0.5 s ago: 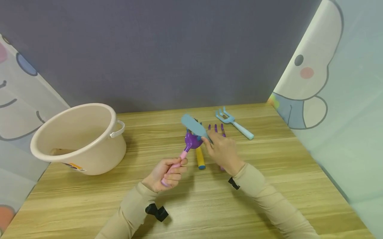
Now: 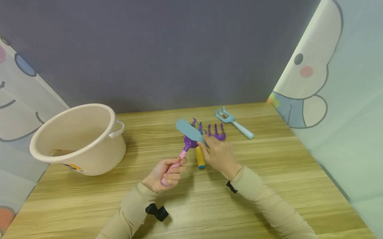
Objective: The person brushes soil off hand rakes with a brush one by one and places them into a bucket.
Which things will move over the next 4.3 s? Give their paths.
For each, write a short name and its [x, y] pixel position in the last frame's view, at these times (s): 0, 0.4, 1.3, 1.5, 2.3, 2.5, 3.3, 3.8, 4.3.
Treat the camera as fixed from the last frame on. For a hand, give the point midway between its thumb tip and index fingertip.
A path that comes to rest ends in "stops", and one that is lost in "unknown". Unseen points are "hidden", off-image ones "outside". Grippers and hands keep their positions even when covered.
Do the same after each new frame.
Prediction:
light blue scrub brush: [193, 133] [191, 137] [188, 141] [191, 137] [211, 122] [214, 122] [216, 127] [217, 130] [217, 131]
purple hand rake with pink handle: [184, 152] [184, 152] [183, 152] [182, 152] [181, 155] [178, 156] [157, 154] [138, 147] [96, 131]
left hand: [179, 163] [178, 163] [177, 163] [177, 163] [175, 168] [173, 171] [158, 172] [138, 163] [95, 149]
right hand: [200, 142] [198, 146] [196, 151] [199, 147] [218, 132] [221, 132] [223, 136] [224, 138] [224, 139]

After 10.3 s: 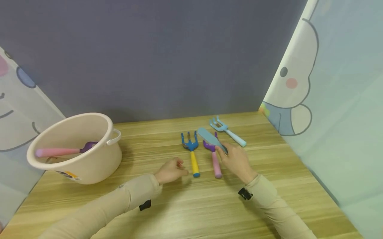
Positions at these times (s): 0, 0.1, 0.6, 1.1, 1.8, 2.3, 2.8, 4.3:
blue hand rake with yellow handle: [193, 154] [193, 154] [193, 153] [192, 153] [189, 151] [186, 148] [184, 148] [186, 157]
left hand: [185, 170] [187, 168] [196, 162] [193, 164] [188, 161] [183, 156] [183, 153] [182, 166]

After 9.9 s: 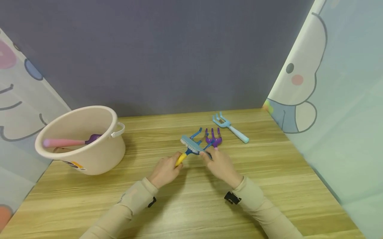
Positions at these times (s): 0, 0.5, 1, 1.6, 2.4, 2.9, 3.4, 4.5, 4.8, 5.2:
light blue scrub brush: [195, 146] [195, 145] [198, 140] [198, 137] [196, 137] [202, 131] [207, 129] [204, 147] [208, 145] [209, 142]
right hand: [201, 158] [202, 155] [204, 152] [204, 146] [201, 146] [206, 142] [213, 138] [213, 156] [215, 151] [217, 149]

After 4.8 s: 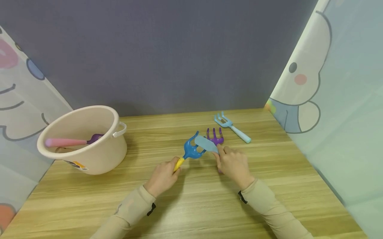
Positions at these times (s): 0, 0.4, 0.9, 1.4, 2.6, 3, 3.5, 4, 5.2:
light blue scrub brush: [209, 145] [211, 142] [213, 139] [208, 145] [210, 140] [208, 144] [211, 141] [211, 141] [213, 137]

